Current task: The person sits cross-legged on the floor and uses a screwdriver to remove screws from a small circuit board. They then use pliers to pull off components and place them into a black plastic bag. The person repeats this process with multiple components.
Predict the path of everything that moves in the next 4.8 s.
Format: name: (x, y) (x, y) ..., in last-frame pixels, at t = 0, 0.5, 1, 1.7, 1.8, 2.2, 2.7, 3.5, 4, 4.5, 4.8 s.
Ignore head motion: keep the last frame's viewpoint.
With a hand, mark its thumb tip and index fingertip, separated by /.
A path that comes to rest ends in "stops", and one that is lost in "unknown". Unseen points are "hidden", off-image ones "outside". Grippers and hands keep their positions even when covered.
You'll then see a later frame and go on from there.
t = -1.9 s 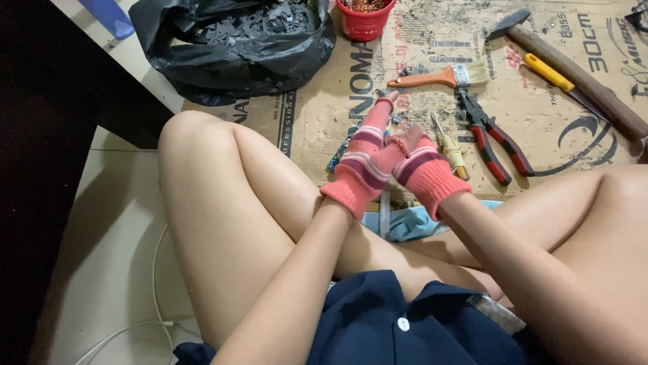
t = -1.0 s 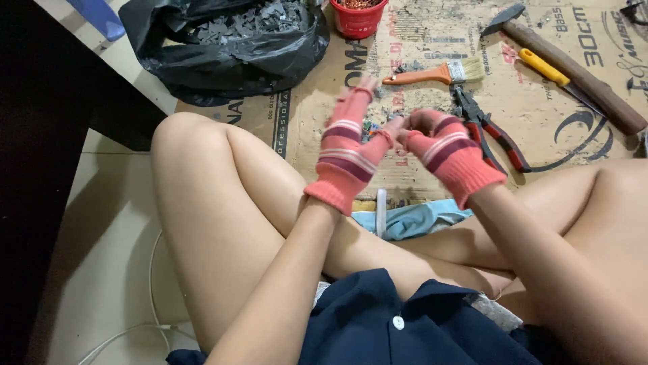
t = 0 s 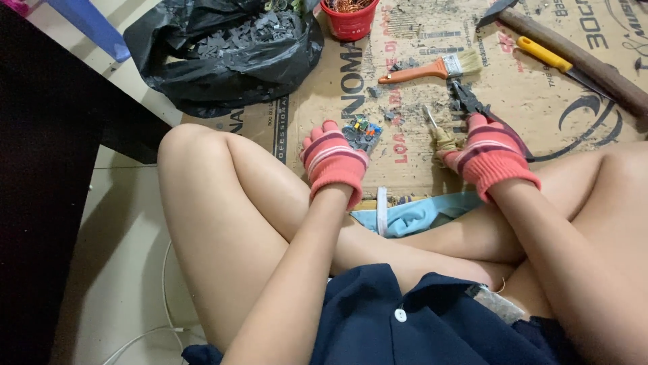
small circuit board: (361, 135) (361, 135) (363, 134) (381, 141) (381, 141) (380, 144) (384, 148) (378, 151) (381, 147) (388, 149) (387, 150)
screwdriver with cloth-wrapped handle: (442, 139) (435, 138) (429, 134) (422, 143) (422, 143) (423, 139) (428, 139) (433, 139) (428, 147) (425, 163) (416, 153)
left hand: (351, 146)/(348, 124) (358, 148)/(351, 127) (364, 151)/(353, 130) (373, 159)/(358, 136) (371, 160)/(358, 139) (368, 150)/(353, 133) (371, 138)/(357, 128) (364, 122)/(354, 123) (363, 128)/(358, 134) (366, 130)/(364, 138) (360, 126)/(363, 139)
right hand: (445, 160)/(474, 127) (438, 162)/(454, 140) (436, 154)/(448, 131) (431, 162)/(439, 140) (430, 161)/(440, 140) (430, 159)/(443, 140) (432, 154)/(444, 139) (427, 155)/(434, 141) (422, 160)/(422, 146) (424, 178)/(424, 163) (420, 172)/(418, 160)

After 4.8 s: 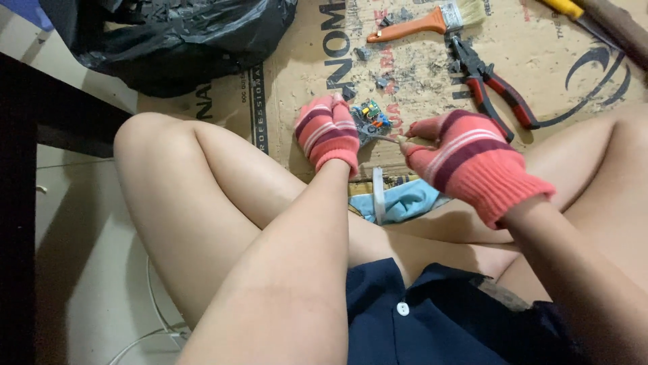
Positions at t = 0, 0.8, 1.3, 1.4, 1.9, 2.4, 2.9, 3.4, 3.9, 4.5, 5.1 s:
screwdriver with cloth-wrapped handle: (404, 142) (383, 137) (380, 156) (380, 163) (409, 155) (384, 128) (369, 140) (366, 140) (370, 152) (371, 168) (371, 153)
right hand: (407, 156)/(405, 139) (385, 139)/(390, 149) (376, 161)/(391, 164) (375, 173)/(391, 177) (410, 168)/(417, 155) (389, 139)/(397, 139) (368, 152)/(374, 151) (364, 143)/(376, 147) (370, 160)/(382, 167) (369, 180)/(373, 180) (387, 165)/(398, 159)

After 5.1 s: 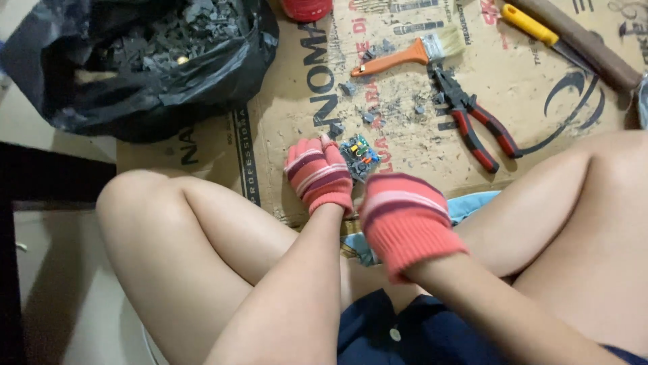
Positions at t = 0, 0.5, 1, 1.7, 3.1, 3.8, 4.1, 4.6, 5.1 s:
screwdriver with cloth-wrapped handle: (363, 186) (372, 191) (382, 202) (388, 193) (382, 183) (381, 197) (376, 197) (357, 196) (375, 191)
right hand: (381, 201)/(390, 190) (378, 208)/(390, 198) (383, 220)/(387, 198) (391, 207)/(391, 194) (384, 198)/(388, 194) (375, 204)/(386, 198) (372, 212)/(388, 212) (356, 194)/(364, 215) (372, 189)/(387, 211)

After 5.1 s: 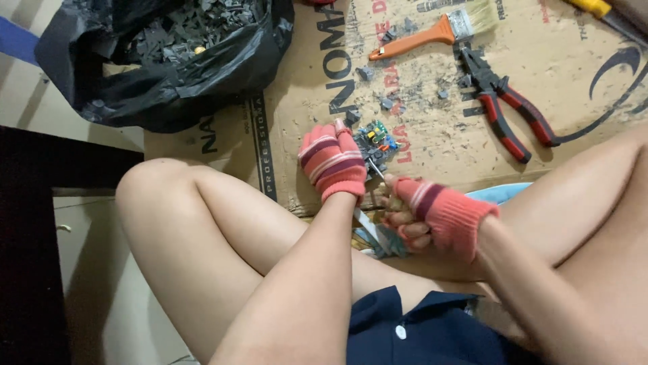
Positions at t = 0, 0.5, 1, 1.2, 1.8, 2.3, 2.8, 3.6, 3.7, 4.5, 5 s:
small circuit board: (374, 144) (372, 144) (372, 143) (373, 142) (374, 141) (380, 143) (329, 168) (361, 149) stops
screwdriver with cloth-wrapped handle: (388, 185) (392, 187) (371, 179) (377, 182) (395, 166) (404, 155) (395, 149) (387, 146) (392, 146) (391, 143) (388, 141)
left hand: (341, 124)/(342, 137) (339, 124)/(342, 139) (341, 123)/(340, 135) (339, 124)/(340, 135) (343, 117)/(344, 131) (377, 148)/(365, 130) (389, 103)/(380, 86) (347, 133)/(329, 123) (349, 131)/(332, 122) (354, 123)/(339, 118) (353, 120)/(337, 116)
right hand: (385, 182)/(399, 205) (381, 198)/(402, 199) (375, 179)/(362, 201) (378, 168)/(379, 196) (400, 175)/(393, 190) (414, 173)/(407, 188) (409, 171)/(409, 165) (407, 170)/(400, 173) (405, 178)/(402, 176) (406, 193)/(412, 178) (399, 160)/(416, 167)

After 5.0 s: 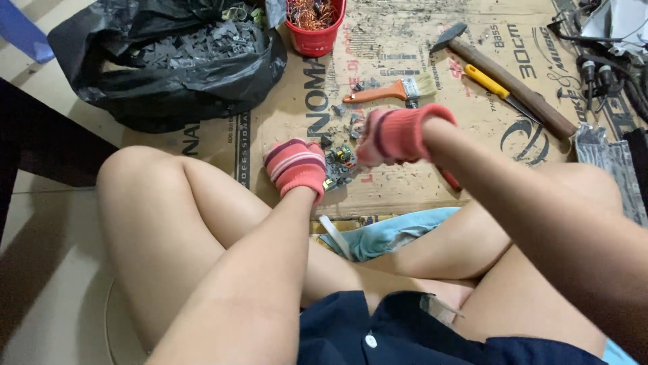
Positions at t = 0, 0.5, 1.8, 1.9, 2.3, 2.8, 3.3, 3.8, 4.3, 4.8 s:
small circuit board: (339, 166) (342, 165) (337, 164) (340, 165) (340, 160) (335, 142) (335, 142) (354, 164) (359, 165) (353, 165)
screwdriver with cloth-wrapped handle: (358, 164) (370, 163) (422, 155) (422, 155) (422, 155) (422, 155) (422, 155) (419, 150) (417, 158) (387, 194)
flat gray coating fragment: hidden hidden hidden hidden hidden (344, 178) (376, 146) (391, 112) stops
left hand: (331, 141)/(317, 139) (331, 141)/(318, 141) (323, 148)/(309, 150) (324, 149)/(310, 152) (326, 153)/(311, 156) (328, 154)/(313, 157) (324, 137)/(320, 150) (335, 179)/(328, 151) (330, 157)/(325, 146) (331, 139)/(327, 145)
right hand: (368, 155)/(381, 163) (390, 160)/(394, 160) (349, 186)/(351, 199) (336, 183)/(338, 201) (340, 186)/(336, 193) (358, 183)/(355, 184) (380, 154)/(377, 151) (430, 158)/(429, 145) (429, 173)/(445, 158) (396, 202)/(398, 192)

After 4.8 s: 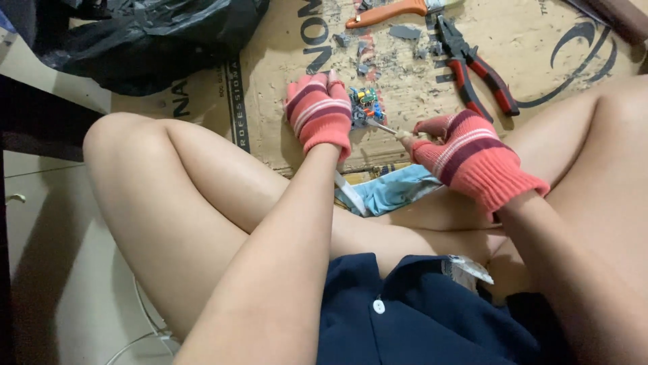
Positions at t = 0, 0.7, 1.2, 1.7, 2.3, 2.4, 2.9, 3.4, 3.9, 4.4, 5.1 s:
small circuit board: (363, 106) (372, 105) (371, 107) (370, 103) (366, 99) (367, 101) (363, 93) (356, 91) (364, 93) (360, 99) (365, 96)
screwdriver with cloth-wrapped handle: (405, 137) (404, 138) (395, 136) (382, 147) (378, 149) (377, 147) (371, 102) (394, 92) (425, 104) stops
left hand: (335, 77)/(332, 85) (342, 79)/(338, 88) (343, 81)/(339, 91) (350, 84)/(343, 89) (345, 85)/(339, 91) (347, 87)/(339, 91) (340, 77)/(336, 85) (338, 79)/(330, 81) (338, 75)/(335, 79) (352, 128)/(331, 85) (358, 125)/(338, 83)
right hand: (412, 148)/(416, 135) (400, 149)/(406, 135) (386, 146)/(387, 141) (372, 163)/(386, 155) (367, 163)/(378, 154) (369, 156)/(380, 147) (375, 105)/(383, 110) (406, 96)/(401, 95) (445, 78)/(455, 81) (464, 86)/(481, 92) (459, 60)/outside

